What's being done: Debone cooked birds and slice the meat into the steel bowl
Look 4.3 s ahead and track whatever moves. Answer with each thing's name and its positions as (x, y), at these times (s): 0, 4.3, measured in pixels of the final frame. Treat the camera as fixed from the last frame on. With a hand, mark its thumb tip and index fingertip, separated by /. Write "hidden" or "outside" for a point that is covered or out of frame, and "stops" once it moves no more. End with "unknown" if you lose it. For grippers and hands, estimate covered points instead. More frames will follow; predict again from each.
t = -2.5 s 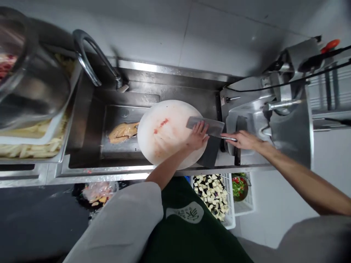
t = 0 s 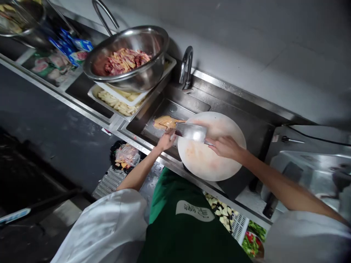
steel cleaver with metal handle: (192, 133) (214, 146)
yellow-skinned half bird: (165, 123) (177, 118)
left hand: (175, 135)/(175, 130) (166, 112)/(165, 109)

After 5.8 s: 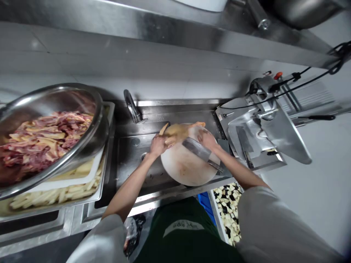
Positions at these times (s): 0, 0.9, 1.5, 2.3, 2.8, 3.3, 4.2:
steel cleaver with metal handle: (197, 150) (223, 158) (193, 145) (183, 156) (178, 148) (175, 157) (177, 157)
yellow-skinned half bird: (178, 133) (193, 138) (205, 142) (191, 143) (197, 149) (191, 149) (194, 151)
right hand: (199, 139)/(199, 135) (232, 170)/(230, 171) (209, 158)/(208, 158) (202, 167)/(199, 167) (196, 165)/(194, 162) (192, 167)/(191, 166) (192, 168)/(192, 167)

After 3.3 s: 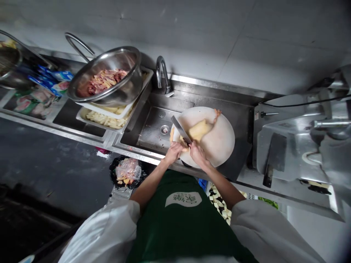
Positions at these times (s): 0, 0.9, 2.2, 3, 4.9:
steel cleaver with metal handle: (180, 129) (182, 131) (208, 122) (207, 170) (224, 156)
yellow-skinned half bird: (199, 131) (203, 136) (195, 142) (202, 111) (202, 111)
bird wing portion: hidden hidden hidden (189, 117) (198, 128)
left hand: (182, 149)/(184, 150) (178, 156)/(182, 156) (179, 162)/(181, 161) (190, 121)/(190, 120) (200, 137)/(203, 128)
right hand: (191, 144)/(192, 144) (191, 145)/(192, 146) (196, 150)/(198, 150) (218, 188)/(217, 188) (227, 176)/(226, 178)

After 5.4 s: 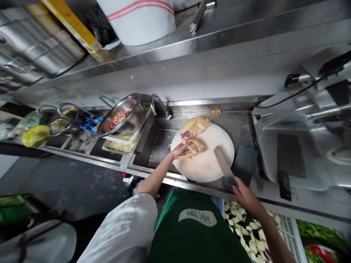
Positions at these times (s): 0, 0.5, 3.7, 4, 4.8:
steel cleaver with metal handle: (224, 166) (206, 160) hidden (191, 154) (178, 152)
bird wing portion: (192, 148) (184, 159) (180, 163) (183, 160) (182, 164)
left hand: (188, 145)/(190, 147) (175, 169)/(173, 169) (170, 161)/(169, 160) (172, 159)/(171, 160) (170, 162)/(169, 164)
right hand: (232, 185)/(229, 180) (219, 179)/(219, 180) unknown

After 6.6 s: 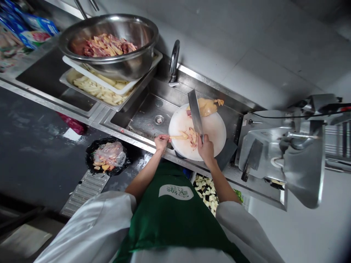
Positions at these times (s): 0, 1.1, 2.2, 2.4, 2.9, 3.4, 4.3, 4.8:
steel cleaver with metal handle: (195, 113) hidden (215, 139) (202, 134) (191, 120) (193, 106) (223, 131) (217, 150)
bird wing portion: (185, 137) (200, 136) (211, 135) (207, 136) (200, 128) (196, 125) (200, 128) (212, 134)
left hand: (169, 135)/(168, 136) (197, 141)/(197, 135) (192, 130)/(191, 127) (191, 130)/(188, 128) (187, 131)/(185, 131) (182, 127)/(180, 127) (196, 125)/(197, 123) (191, 137)/(192, 134)

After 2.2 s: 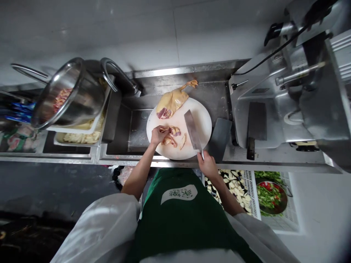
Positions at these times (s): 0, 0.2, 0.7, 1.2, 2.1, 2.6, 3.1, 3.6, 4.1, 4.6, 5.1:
steel cleaver with metal handle: (192, 130) (175, 133) (161, 123) (153, 110) (196, 119) (203, 140) (180, 132) (205, 131) (196, 134) (156, 115) (172, 138)
bird wing portion: (172, 135) (167, 138) (154, 135) (150, 133) (162, 132) (168, 135) (171, 136) (170, 136) (159, 135) (149, 136) (149, 136)
left hand: (168, 131)/(167, 129) (167, 132)/(164, 132) (162, 135)/(161, 136) (157, 134)/(155, 134) (172, 124)/(172, 122) (168, 140)/(169, 136) (177, 135)/(176, 130) (178, 127)/(178, 129) (155, 129)/(155, 132) (132, 140)/(135, 140) (155, 134)/(157, 132)
right hand: (198, 154)/(199, 156) (183, 154)/(185, 155) (172, 138)/(177, 134) (170, 130)/(176, 130) (196, 138)/(200, 144) (203, 159)/(206, 165) (182, 154)/(185, 159) (200, 151)/(203, 157) (194, 156)/(195, 162) (160, 147)/(165, 144) (179, 158)/(182, 162)

